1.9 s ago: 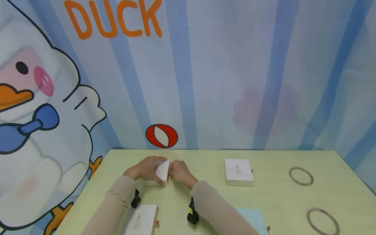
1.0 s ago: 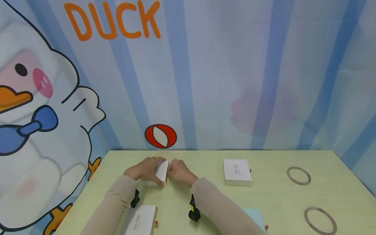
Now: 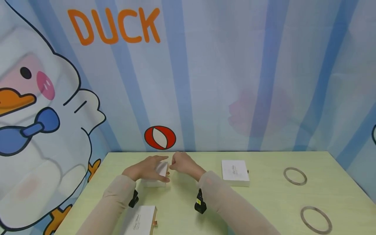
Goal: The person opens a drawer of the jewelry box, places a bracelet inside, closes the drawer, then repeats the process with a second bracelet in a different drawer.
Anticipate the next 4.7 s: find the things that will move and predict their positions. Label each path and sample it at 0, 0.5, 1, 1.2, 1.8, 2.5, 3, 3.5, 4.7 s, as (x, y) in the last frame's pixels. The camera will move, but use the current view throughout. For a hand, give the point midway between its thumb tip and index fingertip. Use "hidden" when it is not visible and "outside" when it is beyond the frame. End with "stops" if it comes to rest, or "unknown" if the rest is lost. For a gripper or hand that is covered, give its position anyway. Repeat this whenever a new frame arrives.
left hand: (170, 164) (175, 164) (183, 166) (187, 168) (202, 174) (220, 187) (233, 198) (242, 207) (246, 217)
right hand: (174, 165) (180, 164) (189, 166) (193, 167) (209, 171) (234, 181) (249, 191) (259, 203) (258, 219)

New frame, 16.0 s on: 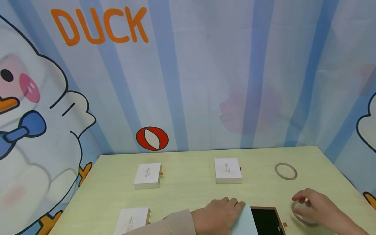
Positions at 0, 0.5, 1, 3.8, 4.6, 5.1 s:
silver bangle bracelet: (305, 213) (305, 213) (306, 213) (306, 211) (301, 209) (297, 209)

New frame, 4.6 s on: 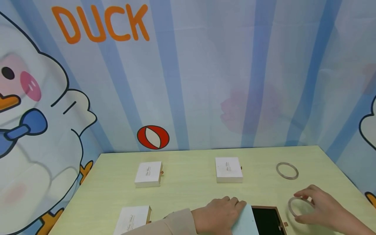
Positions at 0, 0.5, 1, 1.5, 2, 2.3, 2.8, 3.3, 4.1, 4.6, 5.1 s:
silver bangle bracelet: (302, 209) (298, 208) (295, 209) (289, 211) (281, 213) (278, 216) (275, 218) (271, 220) (268, 220) stops
right hand: (284, 198) (281, 199) (278, 199) (273, 200) (266, 204) (263, 206) (259, 209) (256, 210) (253, 211) stops

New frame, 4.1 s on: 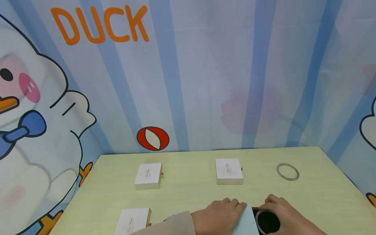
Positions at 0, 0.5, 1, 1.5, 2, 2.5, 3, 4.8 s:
right hand: (254, 213) (253, 213) (252, 213) (252, 213) (252, 213) (255, 211) (262, 199) unknown

